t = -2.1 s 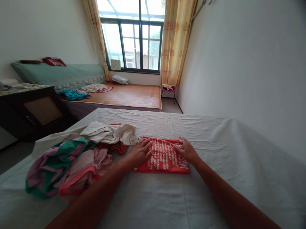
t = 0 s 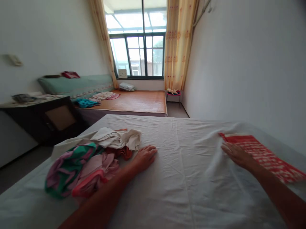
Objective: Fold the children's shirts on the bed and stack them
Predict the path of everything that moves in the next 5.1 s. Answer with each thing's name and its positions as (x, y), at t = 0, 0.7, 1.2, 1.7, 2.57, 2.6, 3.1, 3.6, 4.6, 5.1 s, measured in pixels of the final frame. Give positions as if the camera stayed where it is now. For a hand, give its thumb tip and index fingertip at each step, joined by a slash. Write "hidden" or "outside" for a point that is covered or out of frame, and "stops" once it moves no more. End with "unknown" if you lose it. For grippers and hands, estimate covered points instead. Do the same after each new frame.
white T-shirt with cartoon cat print: (109, 138) (104, 139) (132, 144) (187, 152) (181, 158) (181, 158) (181, 159) (191, 147) (190, 157) (187, 173)
left hand: (154, 157)/(158, 152) (118, 138)/(120, 139) (161, 144)/(161, 144) (160, 149)/(163, 145) (138, 134)/(137, 134) (139, 135)/(138, 135) (144, 141)/(142, 141) (157, 145)/(159, 144) unknown

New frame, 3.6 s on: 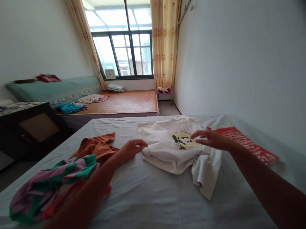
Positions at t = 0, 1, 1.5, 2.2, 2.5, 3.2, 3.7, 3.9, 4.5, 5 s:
white T-shirt with cartoon cat print: (177, 146) (177, 156) (176, 173) (174, 174) (171, 171) (172, 168) (176, 172) (174, 178) (178, 176) (171, 146)
right hand: (197, 141)/(192, 138) (231, 173)/(226, 177) (213, 143)/(210, 139) (189, 149)/(184, 142) (182, 146)/(177, 139) (182, 136)/(182, 131) (217, 170)/(209, 158) (253, 200)/(235, 184) (239, 191)/(234, 192) (210, 136)/(211, 141)

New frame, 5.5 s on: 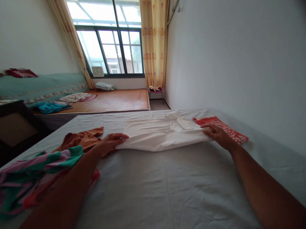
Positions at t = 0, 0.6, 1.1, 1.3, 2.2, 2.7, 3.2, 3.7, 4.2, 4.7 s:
white T-shirt with cartoon cat print: (163, 134) (163, 139) (162, 141) (162, 141) (165, 140) (168, 141) (167, 140) (165, 139) (160, 139) (160, 138)
left hand: (127, 141)/(128, 139) (125, 153)/(128, 151) (128, 142)/(129, 141) (125, 143)/(126, 143) (175, 134)/(172, 129) (172, 133)/(175, 132) (173, 137)/(177, 138) (171, 137)/(178, 138) (184, 145)/(182, 137) (177, 144)/(172, 134)
right hand: (203, 133)/(200, 130) (209, 144)/(208, 146) (208, 147)/(207, 150) (209, 148)/(209, 150) (196, 132)/(195, 131) (200, 130)/(198, 132) (200, 127)/(199, 127) (196, 130)/(196, 130) (183, 139)/(180, 132) (185, 138)/(184, 131)

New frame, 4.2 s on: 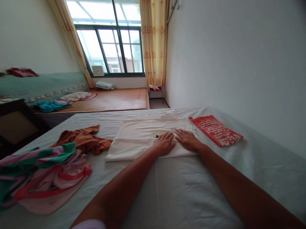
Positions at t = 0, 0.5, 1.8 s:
white T-shirt with cartoon cat print: (154, 137) (154, 137) (154, 144)
left hand: (176, 144)/(175, 135) (169, 142)/(165, 132) (125, 123)/(127, 120)
right hand: (176, 138)/(174, 131) (178, 137)/(178, 130) (170, 112)/(173, 112)

